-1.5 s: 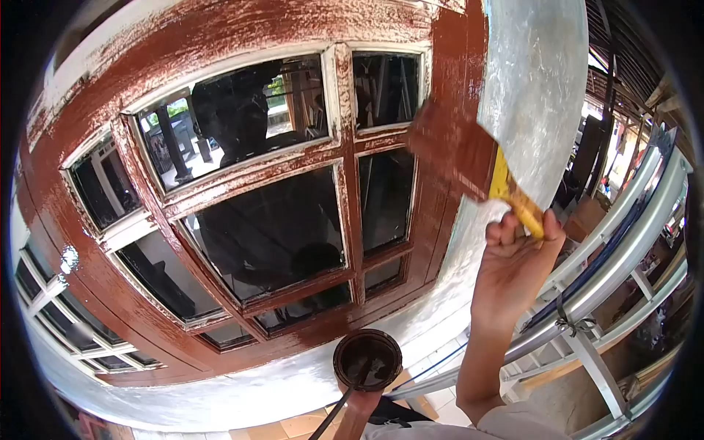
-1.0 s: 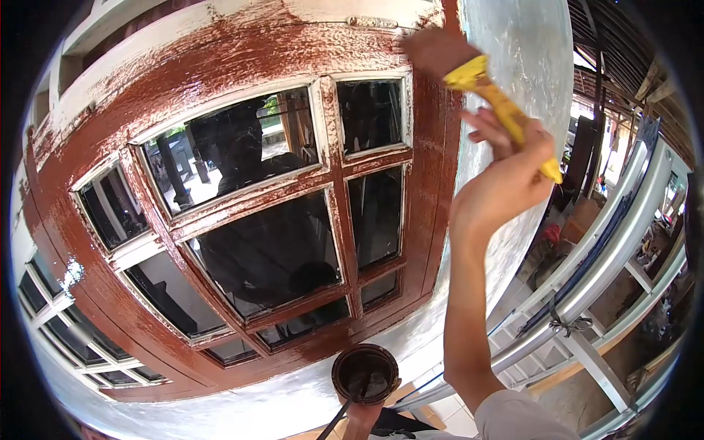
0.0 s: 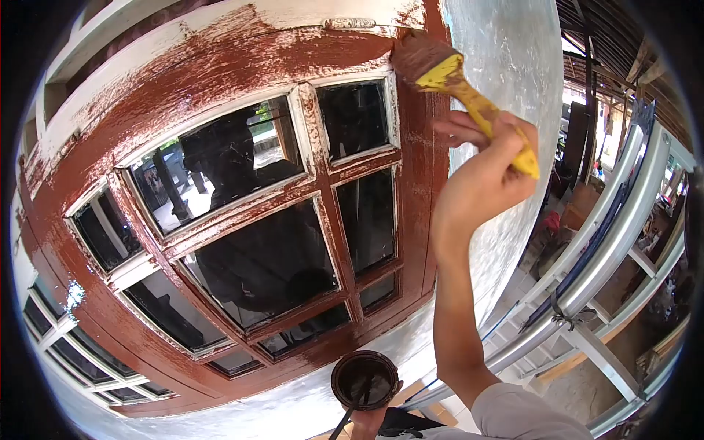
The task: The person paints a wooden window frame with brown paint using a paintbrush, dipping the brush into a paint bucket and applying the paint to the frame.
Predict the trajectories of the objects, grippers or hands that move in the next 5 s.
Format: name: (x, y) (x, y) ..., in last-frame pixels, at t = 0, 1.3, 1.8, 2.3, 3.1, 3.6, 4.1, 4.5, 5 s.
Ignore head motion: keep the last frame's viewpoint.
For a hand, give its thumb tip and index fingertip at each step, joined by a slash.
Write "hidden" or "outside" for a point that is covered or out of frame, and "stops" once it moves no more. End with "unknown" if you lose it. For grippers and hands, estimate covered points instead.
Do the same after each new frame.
yellow-handled paintbrush: (453, 80) (315, 93) (325, 90) (369, 82) (242, 89) (91, 189) (411, 70) (492, 67) (378, 90)
can of brown paint with a stick in it: (364, 381) (361, 381) (361, 380) (358, 380) (347, 385) stops
left hand: (342, 384)/(371, 365) (338, 386)/(364, 367) (338, 384)/(366, 365) (335, 385)/(363, 366) (322, 391)/(348, 368) (318, 391)/(343, 369) (324, 386)/(351, 366) stops
right hand: (509, 116)/(488, 110) (395, 118)/(370, 128) (457, 116)/(411, 110) (452, 118)/(421, 113) (330, 100)/(300, 111) (109, 194)/(122, 207) (494, 80)/(464, 84) (549, 105)/(526, 94) (454, 125)/(424, 123)

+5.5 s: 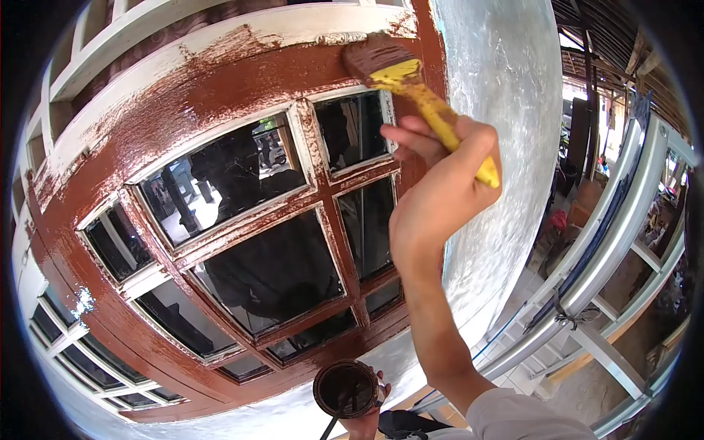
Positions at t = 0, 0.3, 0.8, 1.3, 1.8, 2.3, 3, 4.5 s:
yellow-handled paintbrush: (409, 86) (359, 101) (401, 74) (419, 77) (427, 83) (350, 127) (372, 105) (133, 161)
can of brown paint with a stick in it: (345, 388) (347, 390) (344, 393) (336, 390) (335, 392) (337, 389) (330, 400) (321, 404)
left hand: (330, 394)/(354, 371) (330, 396)/(354, 375) (329, 398)/(352, 375) (322, 394)/(344, 370) (323, 396)/(343, 374) (335, 391)/(341, 367) (313, 412)/(332, 383) (297, 417)/(314, 388)
right hand: (473, 122)/(446, 116) (432, 138)/(404, 132) (475, 117)/(444, 108) (489, 102)/(464, 99) (490, 119)/(467, 112) (434, 149)/(408, 142) (434, 149)/(415, 141) (194, 126)/(180, 142)

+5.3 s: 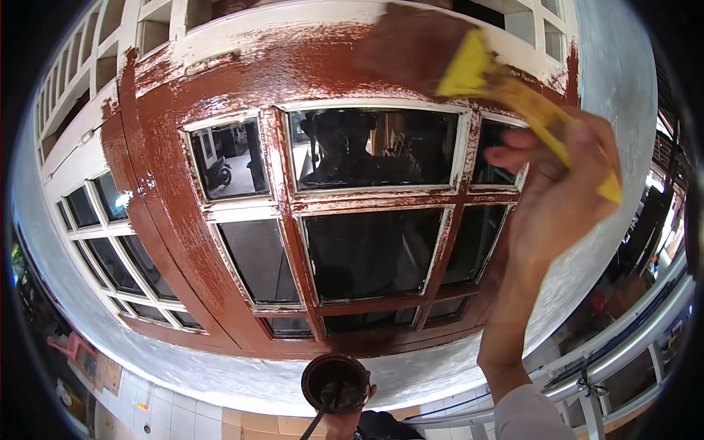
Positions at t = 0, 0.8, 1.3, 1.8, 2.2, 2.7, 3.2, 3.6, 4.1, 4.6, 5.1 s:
yellow-handled paintbrush: (489, 79) (475, 133) (501, 140) (523, 148) (537, 147) (530, 143) (533, 129) (561, 128) (575, 161) (569, 160) (559, 166)
right hand: (579, 118)/(552, 107) (511, 199)/(534, 169) (528, 204)/(548, 180) (546, 205)/(556, 183) (558, 198)/(567, 184) (558, 194)/(564, 181) (560, 173)/(564, 164) (587, 184)/(586, 173) (616, 215)/(605, 202) (589, 202)/(592, 193) (577, 208)/(585, 199)

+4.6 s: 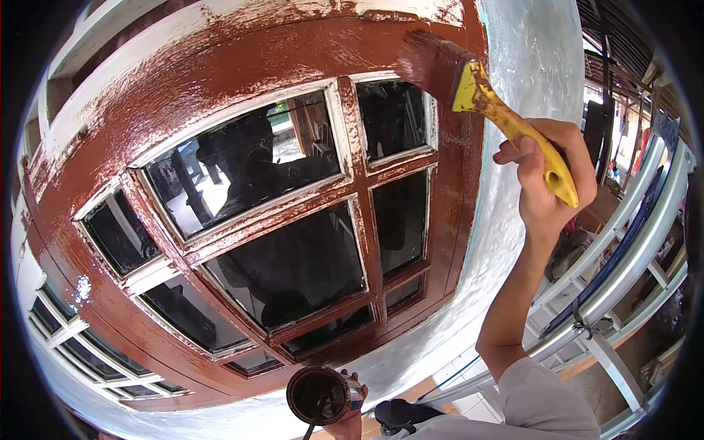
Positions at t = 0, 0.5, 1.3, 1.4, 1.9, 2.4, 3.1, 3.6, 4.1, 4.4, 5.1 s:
yellow-handled paintbrush: (482, 96) (469, 106) (481, 80) (462, 89) (514, 85) (506, 85) (495, 117) (489, 72) (493, 61) (512, 74) (477, 93)
right hand: (524, 139)/(525, 126) (509, 151)/(516, 138) (524, 148)/(537, 119) (506, 152)/(514, 121) (556, 148)/(561, 124) (533, 146)/(541, 124) (519, 182)/(522, 157) (508, 138)/(513, 118) (515, 125)/(521, 104) (534, 146)/(541, 122) (504, 167)/(508, 144)

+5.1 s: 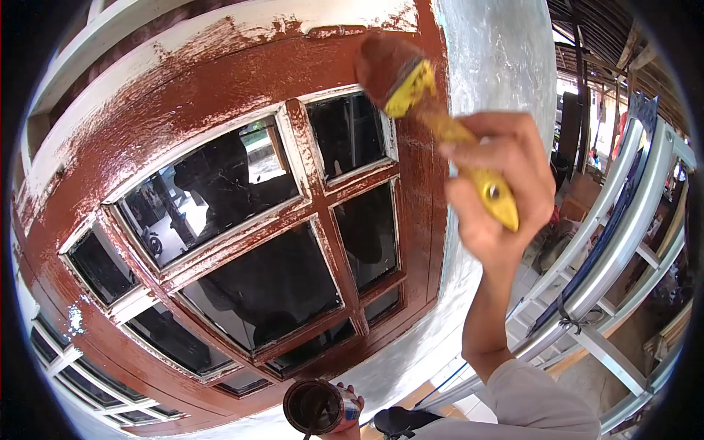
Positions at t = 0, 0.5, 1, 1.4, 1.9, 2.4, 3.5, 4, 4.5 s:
yellow-handled paintbrush: (421, 101) (426, 111) (417, 119) (432, 115) (399, 129) (363, 141) (282, 172) (284, 159) (272, 181)
can of brown paint with a stick in it: (318, 406) (316, 407) (313, 410) (313, 411) (311, 412) (310, 413) (308, 415) (301, 418) (296, 422)
left hand: (307, 412)/(324, 386) (304, 416)/(320, 388) (313, 423)/(318, 395) (311, 412)/(316, 390) (309, 410)/(314, 390) (308, 410)/(313, 392) (307, 411)/(312, 392) (301, 416)/(306, 397) (297, 420)/(300, 401)
right hand: (457, 175)/(458, 151) (452, 182)/(452, 159) (443, 183)/(451, 165) (466, 177)/(468, 163) (444, 227)/(458, 188) (427, 218)/(438, 190) (307, 264)/(303, 230) (319, 254)/(322, 218) (301, 297)/(320, 258)

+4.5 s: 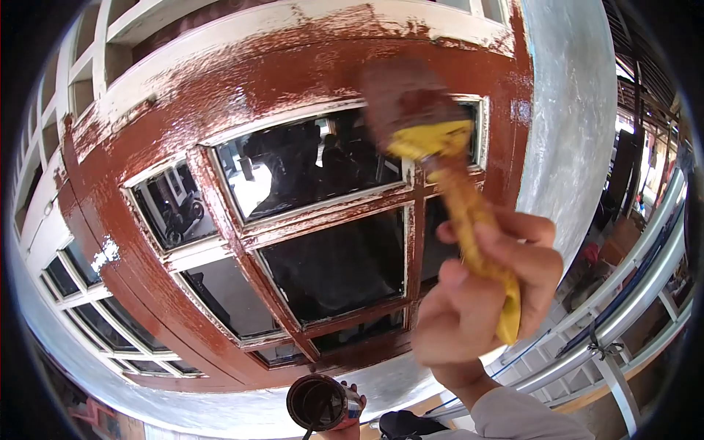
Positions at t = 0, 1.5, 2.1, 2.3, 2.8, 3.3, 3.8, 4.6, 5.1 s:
yellow-handled paintbrush: (440, 157) (512, 138) (360, 175) (507, 131) (500, 125) (523, 126) (548, 126) (528, 150) (488, 160)
left hand: (324, 401)/(330, 383) (325, 401)/(329, 385) (324, 401)/(328, 386) (319, 404)/(323, 387) (313, 406)/(322, 385) (314, 404)/(321, 383) (310, 408)/(320, 386) (323, 416)/(330, 392) (309, 403)/(322, 392)
right hand: (438, 260)/(474, 226) (532, 216)/(539, 200) (381, 268)/(406, 230) (558, 206)/(554, 184) (517, 181)/(516, 165) (553, 196)/(555, 174) (564, 184)/(577, 170) (567, 195)/(565, 183) (511, 217)/(525, 201)

